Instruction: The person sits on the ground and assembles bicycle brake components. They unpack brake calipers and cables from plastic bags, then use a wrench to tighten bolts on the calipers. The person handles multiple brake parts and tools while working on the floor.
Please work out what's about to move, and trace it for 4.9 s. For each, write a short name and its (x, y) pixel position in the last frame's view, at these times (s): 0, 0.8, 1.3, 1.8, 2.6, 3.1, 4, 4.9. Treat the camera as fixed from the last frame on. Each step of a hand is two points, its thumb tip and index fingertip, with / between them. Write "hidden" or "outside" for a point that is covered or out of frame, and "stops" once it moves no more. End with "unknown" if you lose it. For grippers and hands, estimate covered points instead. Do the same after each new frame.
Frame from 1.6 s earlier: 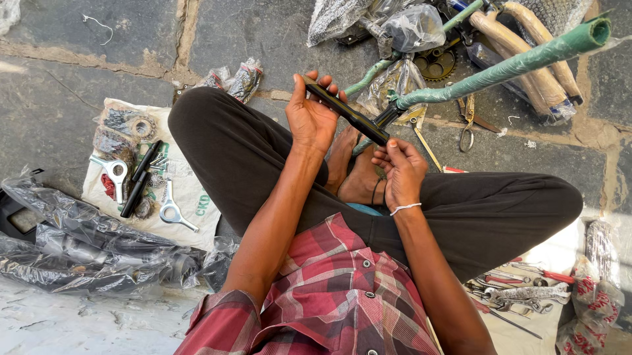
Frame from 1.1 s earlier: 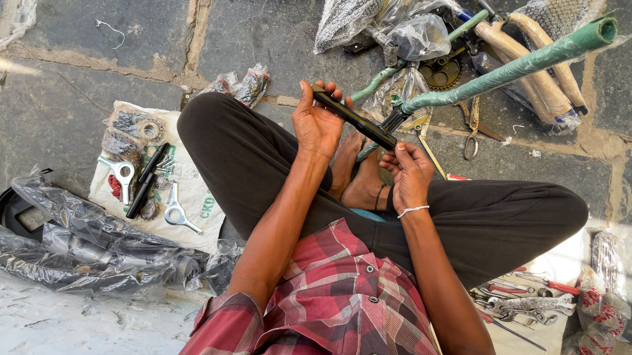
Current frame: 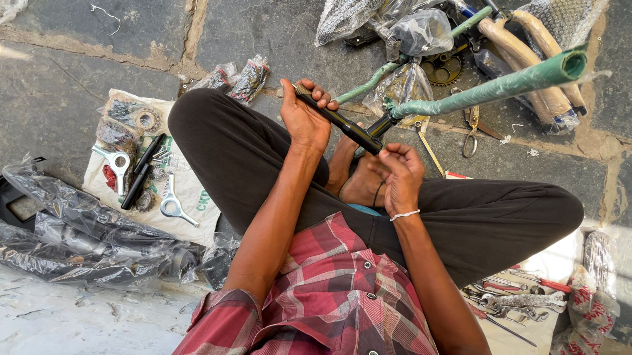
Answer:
green wrapped handlebar with black stem: (395, 110) (396, 112) (397, 109) (399, 108) (396, 104) (356, 42) (387, 142) (286, 39)
left hand: (280, 81)/(308, 87) (279, 81)/(307, 87) (279, 86)/(314, 79) (285, 86)/(322, 75) (279, 82)/(311, 87) (236, 71)/(260, 73) (316, 167)/(319, 132) outside
right hand: (385, 154)/(389, 148) (385, 157)/(391, 147) (387, 152)/(387, 147) (390, 151)/(390, 147) (388, 156)/(389, 146) (374, 143)/(396, 125) (471, 210)/(498, 215) (342, 68)/(345, 53)

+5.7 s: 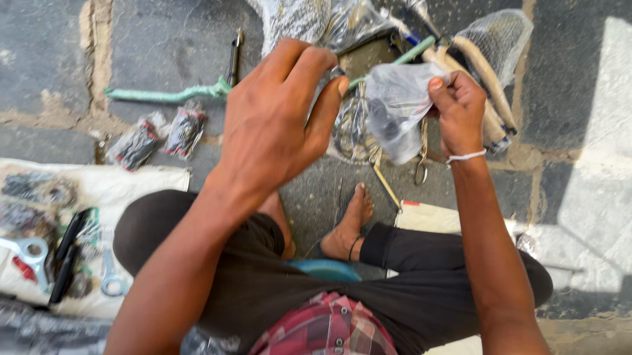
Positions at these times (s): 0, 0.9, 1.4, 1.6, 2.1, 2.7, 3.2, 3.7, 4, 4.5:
clear plastic bag for brake parts: (400, 106) (322, 200) (329, 188) (331, 186) (325, 176) (334, 179) (323, 181) (332, 173) (324, 171) (331, 172)
left hand: (339, 91)/(326, 74) (325, 199)/(320, 197) (326, 202)/(323, 197) (318, 201)/(314, 197) (314, 214)/(326, 195) (304, 199)/(312, 189) (303, 204)/(302, 201) (302, 204)/(302, 183) (297, 199)/(296, 193) (315, 204)/(322, 196)
right hand: (433, 81)/(431, 87) (322, 205)/(326, 195) (339, 176)/(349, 173) (347, 170)/(357, 169) (341, 177)/(342, 165) (352, 170)/(365, 172) (343, 192)/(351, 189) (355, 178)/(372, 166) (332, 183)/(338, 164) (312, 201)/(307, 190)

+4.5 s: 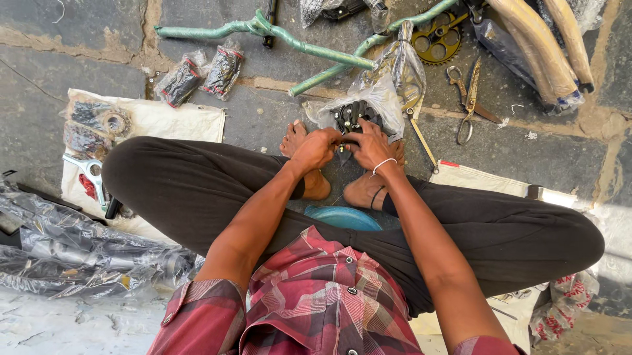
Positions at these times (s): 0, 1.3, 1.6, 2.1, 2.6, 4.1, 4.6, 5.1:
coiled black brake cable: hidden hidden hidden hidden hidden (362, 103) (362, 103) (387, 77)
left hand: (342, 144)/(350, 136) (340, 124)/(343, 126) (342, 141)/(336, 132) (335, 164)/(334, 152) (390, 140)/(405, 119) (189, 50)/(175, 41) outside outside
right hand: (340, 143)/(336, 132) (351, 142)/(330, 125) (347, 140)/(333, 127) (341, 143)/(344, 127) (395, 89)/(382, 93) (452, 108)/(445, 110) (389, 98)/(396, 92) (395, 71)/(402, 63)

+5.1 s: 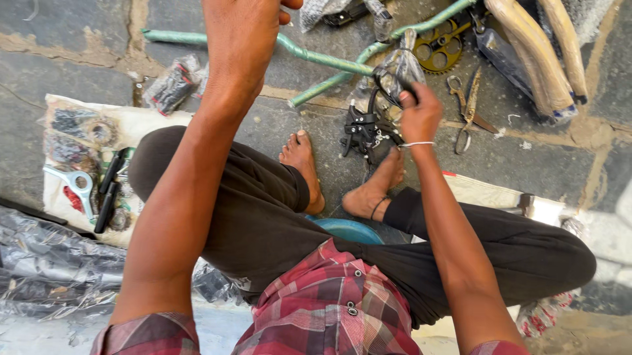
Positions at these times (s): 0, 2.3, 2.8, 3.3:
coiled black brake cable: (392, 93) (66, 200) stops
black brake lever: (357, 128) (355, 126) (335, 120) (335, 120)
right hand: (401, 87)/(408, 79) (356, 132)/(373, 122) (349, 97)/(350, 91) (371, 123)/(387, 131)

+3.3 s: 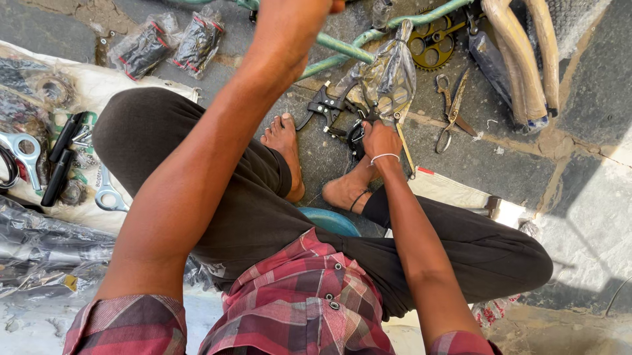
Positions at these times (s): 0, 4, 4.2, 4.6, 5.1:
black brake caliper: (363, 128) hidden (506, 88) (452, 72) (400, 59)
small silver wrench: hidden hidden hidden outside (500, 79)
left hand: outside (339, 4)/(351, 3) (406, 31)/(436, 42) (432, 70)/(439, 55) (399, 75)/(404, 48)
right hand: (359, 114)/(374, 124) (465, 281)/(463, 282) (532, 240)/(533, 236) outside (508, 78)/(495, 63)

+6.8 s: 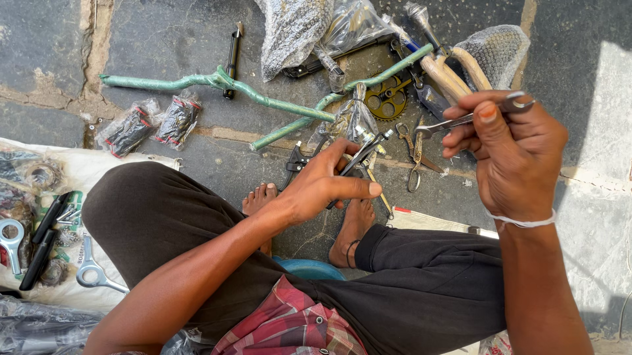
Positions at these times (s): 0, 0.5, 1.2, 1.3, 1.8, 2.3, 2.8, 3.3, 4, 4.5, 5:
black brake caliper: (359, 156) (363, 164) (362, 162) (365, 162) (369, 166) (367, 160) (370, 163) (367, 152) (371, 154) stops
small silver wrench: (472, 116) (414, 140) (425, 132) (467, 118) (433, 134) (449, 140) (439, 133) (466, 139) (426, 162) (475, 136) (420, 168)
left hand: (373, 190)/(359, 154) (378, 192)/(364, 159) (371, 206)/(363, 147) (376, 199)/(369, 142) (385, 201)/(377, 145) (382, 195)/(371, 142) (381, 204)/(375, 145) (380, 190)/(370, 133) (383, 198)/(370, 142) stops
right hand: (487, 107)/(467, 103) (406, 136)/(407, 134) (447, 104)/(438, 104) (498, 88)/(494, 83) (449, 110)/(446, 105) (469, 118)/(473, 107) (465, 107)/(457, 104) (494, 121)/(494, 109) (424, 157)/(435, 148) (507, 116)/(499, 112) (426, 164)/(437, 152)

